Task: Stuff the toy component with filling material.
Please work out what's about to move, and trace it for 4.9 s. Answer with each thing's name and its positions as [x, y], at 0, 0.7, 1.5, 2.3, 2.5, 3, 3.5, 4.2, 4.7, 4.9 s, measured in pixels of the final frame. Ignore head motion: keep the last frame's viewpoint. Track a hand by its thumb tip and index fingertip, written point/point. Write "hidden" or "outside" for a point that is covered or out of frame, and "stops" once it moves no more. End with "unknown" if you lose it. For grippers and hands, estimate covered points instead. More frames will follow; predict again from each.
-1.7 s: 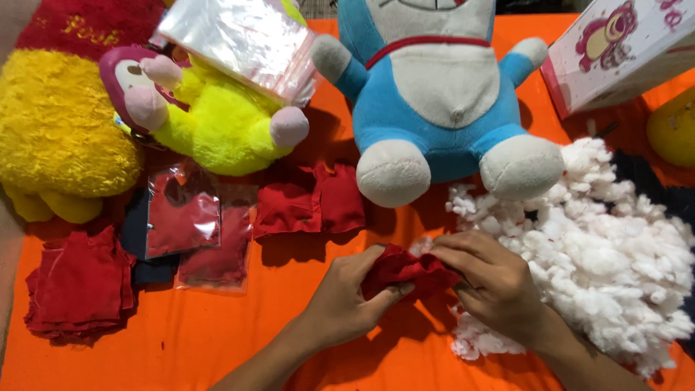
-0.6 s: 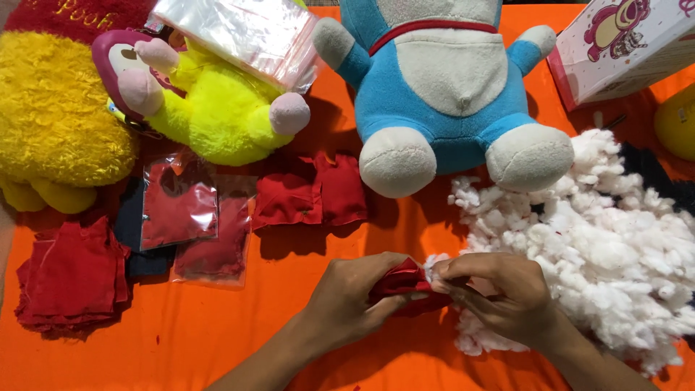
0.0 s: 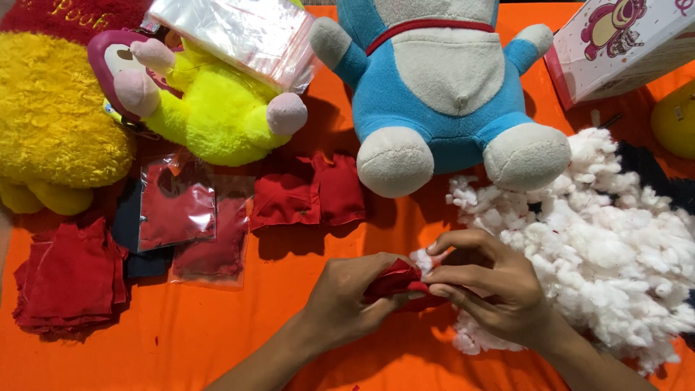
red fabric pouch: [400, 285] [404, 271] [407, 271] [403, 273] [401, 272] [408, 273] [405, 268] [411, 264] [417, 263] [416, 258]
white stuffing tuft: [424, 261] [430, 248] [429, 253] [420, 250] [418, 248] hidden hidden hidden hidden hidden
left hand: [414, 293]/[409, 270] [407, 280]/[407, 251] [403, 277]/[407, 250] [403, 280]/[411, 255] [399, 280]/[408, 254] [415, 287]/[417, 258] [411, 280]/[413, 256] [418, 285]/[413, 245] [408, 274]/[415, 249] [410, 275]/[413, 247]
right hand: [435, 289]/[427, 273] [438, 284]/[433, 271] [439, 274]/[454, 248] [434, 280]/[432, 263] [428, 290]/[425, 267] [432, 284]/[429, 264] [438, 280]/[430, 265] [436, 278]/[437, 271] [440, 275]/[438, 276] [448, 272]/[437, 254]

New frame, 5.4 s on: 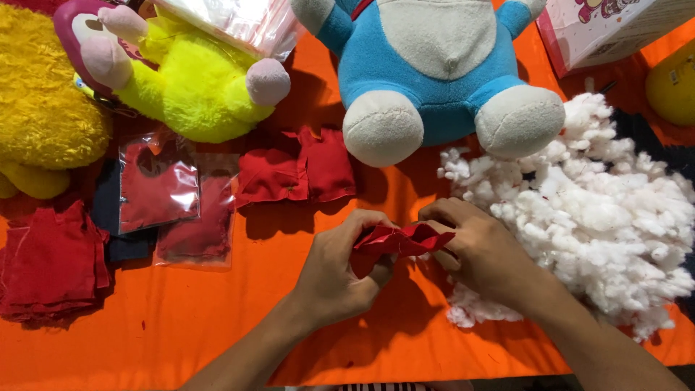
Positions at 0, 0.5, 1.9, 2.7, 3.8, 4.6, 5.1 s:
red fabric pouch: [402, 240] [401, 241] [396, 244] [397, 255] [404, 247] [408, 253] [409, 247]
left hand: [393, 256]/[393, 234] [390, 258]/[393, 235] [400, 259]/[391, 228] [404, 267]/[404, 241] [400, 257]/[405, 235] [385, 263]/[403, 242] [399, 258]/[407, 234]
right hand: [426, 247]/[422, 235] [437, 235]/[417, 211] [446, 241]/[440, 232] [422, 271]/[412, 257] [431, 257]/[427, 243] [429, 259]/[434, 257] [430, 260]/[436, 248]

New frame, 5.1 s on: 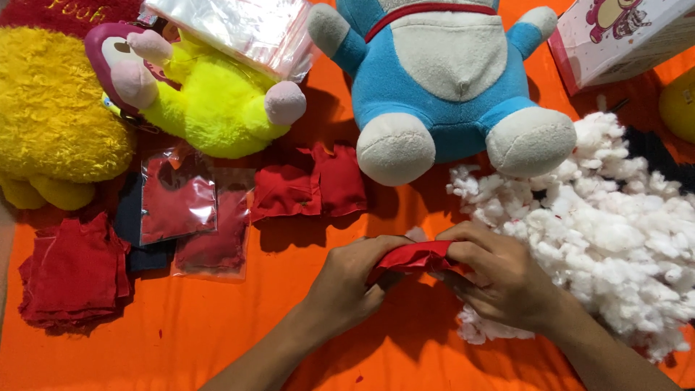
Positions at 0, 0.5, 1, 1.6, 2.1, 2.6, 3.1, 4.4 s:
red fabric pouch: [413, 257] [412, 258] [407, 255] [410, 259] [411, 259] [418, 264] [421, 273] [414, 262]
left hand: [403, 269]/[411, 245] [411, 279]/[414, 244] [410, 271]/[403, 248] [411, 275]/[407, 253] [412, 275]/[408, 253] [408, 278]/[413, 255] [415, 284]/[421, 258] [412, 276]/[413, 256]
right hand: [434, 272]/[440, 259] [467, 256]/[465, 237] [426, 271]/[424, 253] [430, 274]/[427, 268] [439, 275]/[448, 274] [449, 259]/[442, 237] [438, 267]/[426, 245] [432, 275]/[423, 240]

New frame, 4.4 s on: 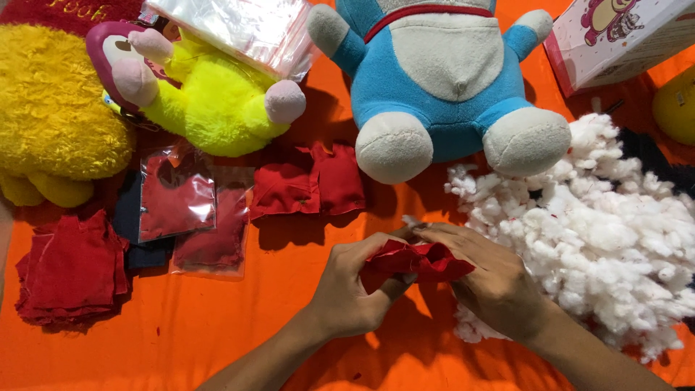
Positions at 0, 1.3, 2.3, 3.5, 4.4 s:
red fabric pouch: [415, 262] [394, 234] [392, 230] [412, 253] [414, 260]
left hand: [413, 275]/[414, 256] [395, 246]/[389, 246] [397, 242]/[395, 217] [410, 265]/[411, 235] [411, 269]/[414, 241]
right hand: [433, 274]/[424, 240] [444, 246]/[444, 239] [450, 234]/[446, 218] [447, 256]/[456, 242] [433, 277]/[439, 263]

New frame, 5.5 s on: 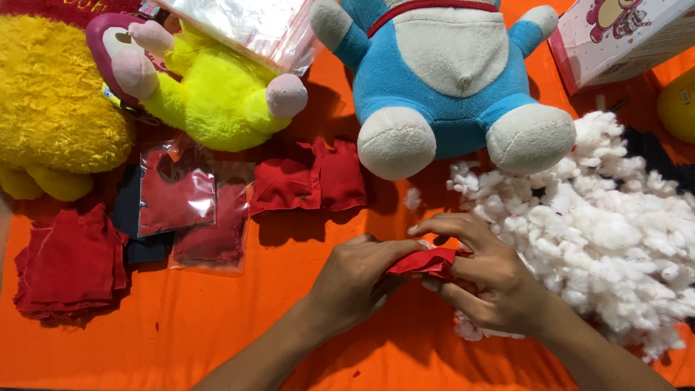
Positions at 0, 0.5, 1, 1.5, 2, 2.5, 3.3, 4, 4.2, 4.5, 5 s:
red fabric pouch: [420, 263] [419, 264] [398, 237] [395, 232] [395, 235] [398, 241] [406, 252] [411, 258] [414, 261] [396, 240] [392, 235]
left hand: [418, 270]/[423, 244] [412, 275]/[420, 243] [399, 253]/[399, 226] [394, 245]/[392, 223] [397, 247]/[395, 226] [398, 255]/[401, 233] [410, 265]/[411, 236] [404, 270]/[418, 242] [405, 274]/[419, 245] [396, 252]/[400, 227] [395, 249]/[392, 224]
right hand: [431, 278]/[415, 260] [430, 280]/[427, 265] [481, 242]/[469, 233] [426, 252]/[422, 240] [441, 242]/[436, 234] [460, 235]/[446, 215] [428, 273]/[427, 254] [431, 272]/[436, 264] [424, 286]/[411, 259] [473, 242]/[457, 229] [435, 248]/[435, 228]

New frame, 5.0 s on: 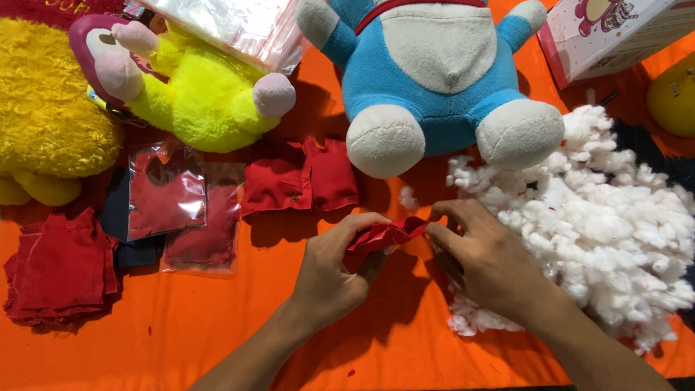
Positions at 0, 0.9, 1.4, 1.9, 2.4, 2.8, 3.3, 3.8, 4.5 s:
red fabric pouch: [388, 235] [395, 237] [402, 239] [397, 246] [407, 256] [409, 256] [412, 254] [414, 262] [412, 257]
left hand: [391, 248]/[387, 223] [396, 249]/[396, 225] [391, 257]/[401, 223] [396, 260]/[406, 232] [397, 268]/[412, 238] [399, 267]/[415, 239] [401, 267]/[410, 237] [405, 268]/[410, 244] [397, 278]/[411, 240]
right hand: [432, 247]/[432, 227] [448, 226]/[439, 216] [450, 237]/[462, 218] [460, 263]/[430, 245] [433, 273]/[430, 265] [439, 272]/[432, 261] [442, 253]/[437, 253] [429, 270]/[445, 270] [442, 271]/[434, 258]

